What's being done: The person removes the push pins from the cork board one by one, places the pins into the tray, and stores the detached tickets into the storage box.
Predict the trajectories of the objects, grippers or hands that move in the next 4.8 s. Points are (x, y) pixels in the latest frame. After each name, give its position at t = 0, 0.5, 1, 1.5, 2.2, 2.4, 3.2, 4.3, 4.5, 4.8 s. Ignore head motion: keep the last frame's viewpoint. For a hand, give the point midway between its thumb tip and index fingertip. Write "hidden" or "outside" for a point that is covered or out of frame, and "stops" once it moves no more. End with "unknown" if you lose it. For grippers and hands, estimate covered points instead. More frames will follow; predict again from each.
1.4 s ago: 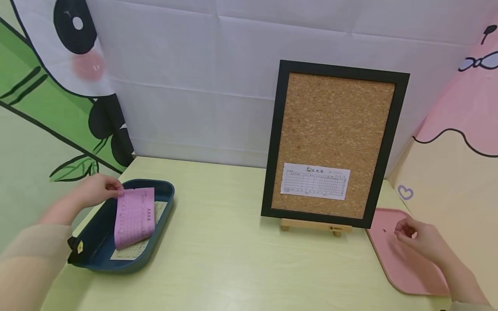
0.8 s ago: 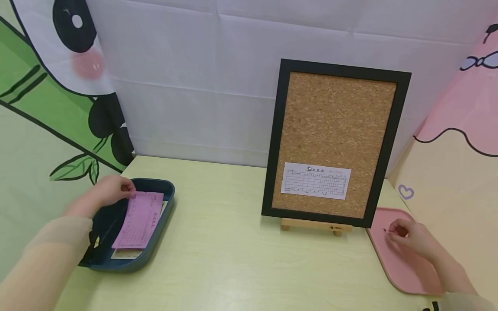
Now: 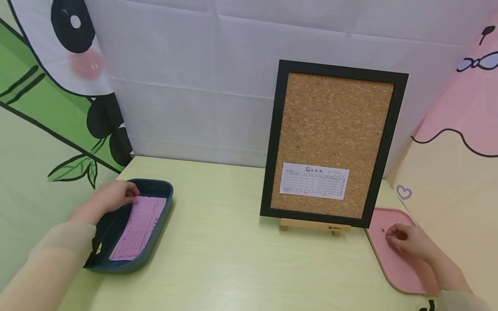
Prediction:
left hand: (132, 198) (135, 192) (139, 183) (151, 172) (171, 162) (179, 162) (215, 173) (263, 185) (268, 183) (274, 179)
right hand: (378, 237) (383, 232) (386, 222) (388, 210) (381, 197) (377, 194) (349, 187) (312, 181) (308, 178) (303, 174)

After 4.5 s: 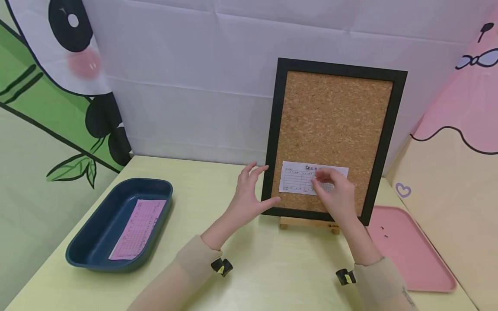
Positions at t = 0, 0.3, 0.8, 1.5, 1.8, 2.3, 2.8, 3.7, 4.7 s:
left hand: (267, 182) (273, 178) (278, 171) (281, 174) (281, 178) (276, 178) (278, 184) stops
right hand: (307, 177) (303, 173) (302, 169) stops

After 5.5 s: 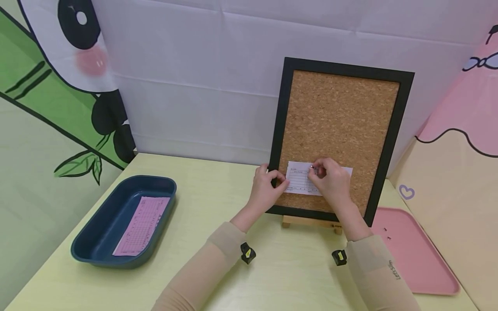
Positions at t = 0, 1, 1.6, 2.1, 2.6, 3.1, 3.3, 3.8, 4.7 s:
white paper ticket: (310, 180) (310, 176) (300, 173) (289, 187) (282, 185) (270, 185) (262, 188) (237, 188) (179, 184)
small metal push pin: (312, 167) (321, 168) (332, 171) (350, 176) (366, 177) (378, 178) (386, 181) (401, 186) (408, 199)
left hand: (279, 183) (275, 181) (263, 179) (253, 175) (243, 170) (230, 166) (223, 166) (198, 162) (142, 158)
right hand: (306, 169) (314, 169) (327, 173) (343, 177) (362, 179) (376, 181) (381, 182) (397, 188) (403, 201)

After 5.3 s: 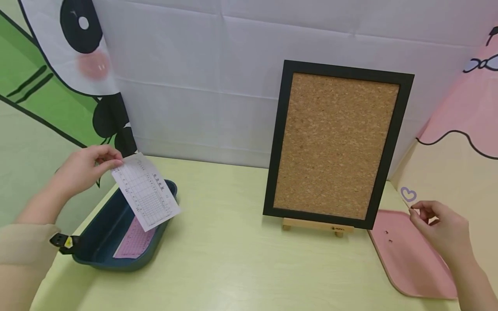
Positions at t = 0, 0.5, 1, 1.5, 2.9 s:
white paper ticket: (146, 192) (129, 209) (130, 223) (138, 224) (144, 228)
small metal push pin: (411, 208) (411, 214) (408, 220) (401, 226) (394, 236)
left hand: (116, 163) (108, 175) (120, 190) (131, 193) (146, 197)
right hand: (405, 211) (404, 217) (401, 222) (393, 228) (387, 235)

